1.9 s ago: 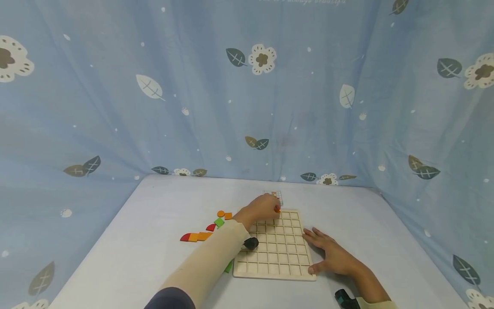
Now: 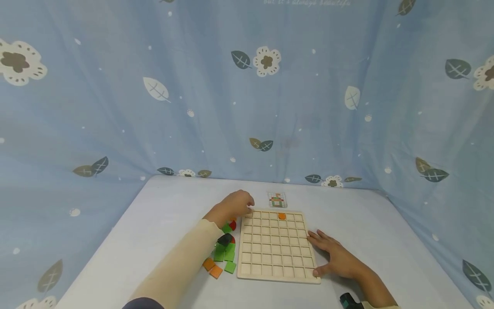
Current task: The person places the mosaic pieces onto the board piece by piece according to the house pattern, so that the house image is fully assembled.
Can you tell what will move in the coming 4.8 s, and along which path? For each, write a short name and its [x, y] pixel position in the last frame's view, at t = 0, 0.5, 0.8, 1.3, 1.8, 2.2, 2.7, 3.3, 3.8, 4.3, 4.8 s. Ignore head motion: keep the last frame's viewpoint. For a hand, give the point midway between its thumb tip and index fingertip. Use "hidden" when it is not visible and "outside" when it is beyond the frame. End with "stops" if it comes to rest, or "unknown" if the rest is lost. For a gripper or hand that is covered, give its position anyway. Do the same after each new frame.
orange circle tile: hidden hidden hidden [227, 214] [239, 209] [248, 206] [267, 208] [274, 211] [274, 213] stops
left hand: [251, 210] [233, 212] [228, 217] [227, 219] [227, 214] [249, 210] [270, 214] [277, 218] [277, 219] [271, 218] [248, 215]

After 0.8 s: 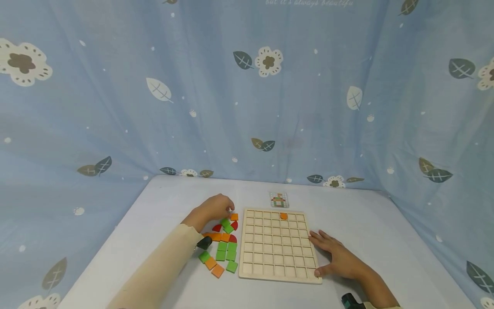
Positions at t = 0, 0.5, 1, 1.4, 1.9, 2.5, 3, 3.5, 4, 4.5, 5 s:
orange circle tile: hidden [229, 213] [241, 209] [250, 206] [269, 208] [276, 211] [275, 213] stops
left hand: [230, 216] [229, 218] [229, 214] [251, 210] [272, 214] [279, 218] [278, 219] [272, 218] [249, 215] [236, 219] [236, 219]

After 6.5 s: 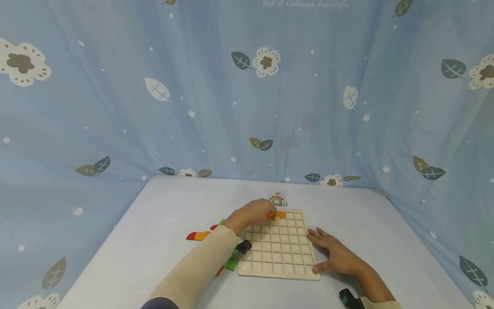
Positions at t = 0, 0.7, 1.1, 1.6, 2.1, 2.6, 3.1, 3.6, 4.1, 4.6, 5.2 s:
red quarter-circle tile: hidden hidden hidden hidden hidden hidden hidden [215, 226] [213, 225] [215, 221] [240, 219]
left hand: [274, 222] [277, 222] [276, 224] [276, 225] [272, 224] [247, 219] [227, 224] [216, 230] [211, 232] [214, 229] [239, 226]

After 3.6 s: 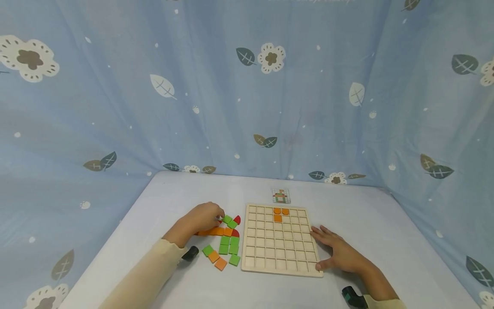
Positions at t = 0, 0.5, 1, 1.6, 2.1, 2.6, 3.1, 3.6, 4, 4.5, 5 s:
red quarter-circle tile: [218, 221] [217, 221] [219, 217] [243, 216] [254, 218] [258, 221] [259, 223] stops
left hand: [220, 225] [214, 228] [218, 225] [243, 223] [253, 226] [257, 228] [259, 229] [261, 229] [260, 230] [249, 221] [229, 223]

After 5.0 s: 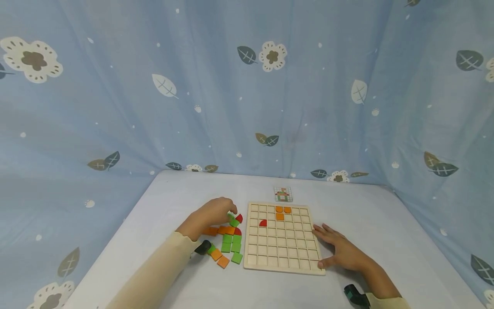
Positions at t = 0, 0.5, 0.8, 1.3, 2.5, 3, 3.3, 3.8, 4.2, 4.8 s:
green square tile: [231, 216] [228, 216] [230, 211] [251, 215] [272, 221] stops
left hand: [231, 221] [228, 221] [230, 216] [252, 219] [273, 227] [273, 229] [271, 227] [252, 224] [242, 225] [237, 227]

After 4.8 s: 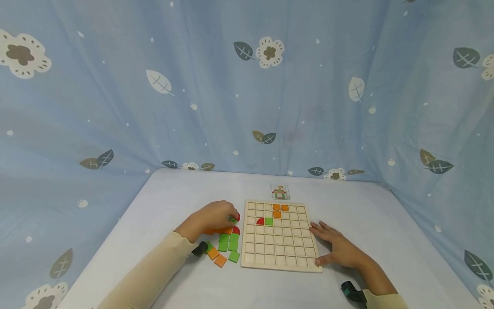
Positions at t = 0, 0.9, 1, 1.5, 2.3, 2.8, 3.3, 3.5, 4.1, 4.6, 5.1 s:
green square tile: [232, 221] [231, 222] [232, 222] [242, 217] [269, 217] [279, 220] stops
left hand: [234, 226] [230, 227] [230, 227] [242, 222] [270, 222] [278, 225] [278, 227] [278, 227] [266, 218] [242, 215] [232, 221]

